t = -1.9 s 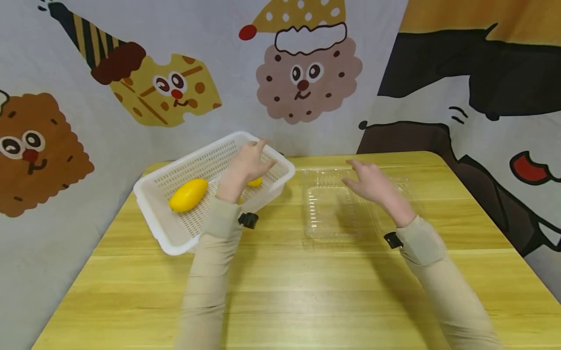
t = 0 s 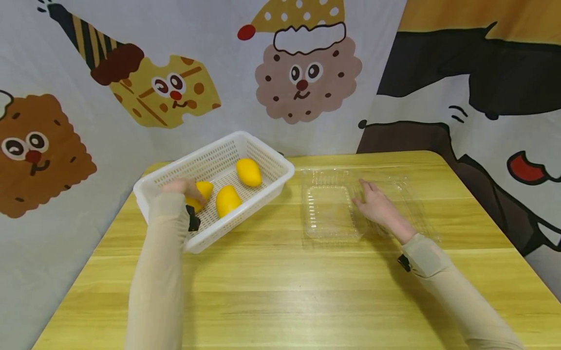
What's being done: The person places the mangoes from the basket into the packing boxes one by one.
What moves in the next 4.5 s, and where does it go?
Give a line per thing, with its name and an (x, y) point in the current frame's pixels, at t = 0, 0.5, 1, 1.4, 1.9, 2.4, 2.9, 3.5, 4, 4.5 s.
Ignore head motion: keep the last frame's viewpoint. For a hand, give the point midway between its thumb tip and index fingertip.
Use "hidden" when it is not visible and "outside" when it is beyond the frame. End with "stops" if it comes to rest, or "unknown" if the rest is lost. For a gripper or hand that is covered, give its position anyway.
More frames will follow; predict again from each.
yellow mango: hidden hidden (213, 171) (245, 160) (294, 158) (327, 169) (331, 191) (336, 197) stops

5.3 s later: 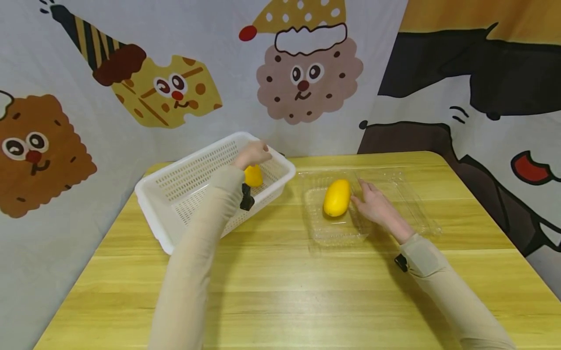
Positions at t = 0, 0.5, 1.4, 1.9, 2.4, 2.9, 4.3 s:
yellow mango: (252, 176) (252, 176) (251, 179) (251, 180) (249, 175) (252, 161) (314, 176)
left hand: (270, 154) (258, 163) (258, 173) (258, 174) (258, 169) (260, 151) (323, 164)

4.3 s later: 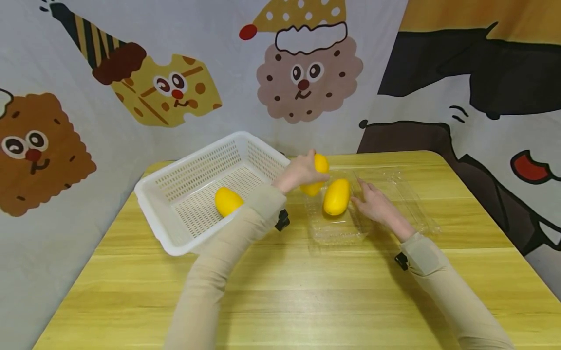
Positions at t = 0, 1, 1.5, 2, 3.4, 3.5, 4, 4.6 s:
yellow mango: (315, 175) (319, 190) (319, 192) stops
left hand: (323, 163) (327, 178) (328, 180) (328, 181) (249, 177) (247, 181) (234, 201) (236, 206)

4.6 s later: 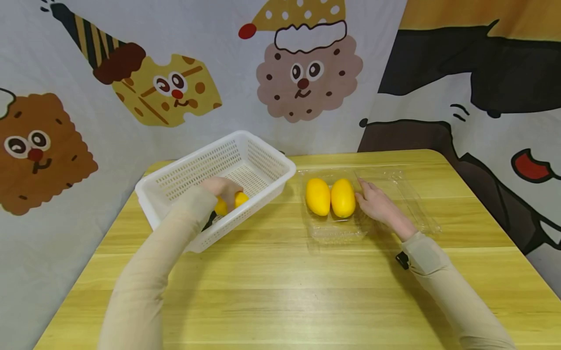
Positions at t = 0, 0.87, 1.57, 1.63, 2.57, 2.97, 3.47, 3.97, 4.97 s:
yellow mango: (231, 202) (234, 195) (256, 179) (261, 179) (331, 213) (332, 225) stops
left hand: (236, 206) (243, 196) (268, 180) (274, 180) (339, 209) (342, 216) (338, 215) (311, 200) (306, 200)

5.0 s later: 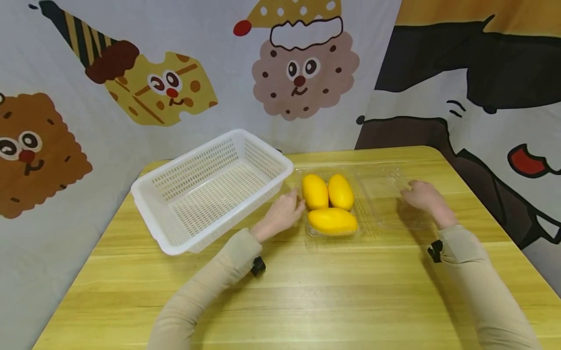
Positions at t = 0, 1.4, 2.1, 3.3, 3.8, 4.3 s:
clear plastic clamshell box: (360, 201) (359, 194) (339, 197) (336, 202) (336, 202) hidden
left hand: (304, 198) (306, 194) (308, 205) (320, 236) (316, 239) (314, 225)
right hand: (409, 185) (407, 146) (359, 172) unknown

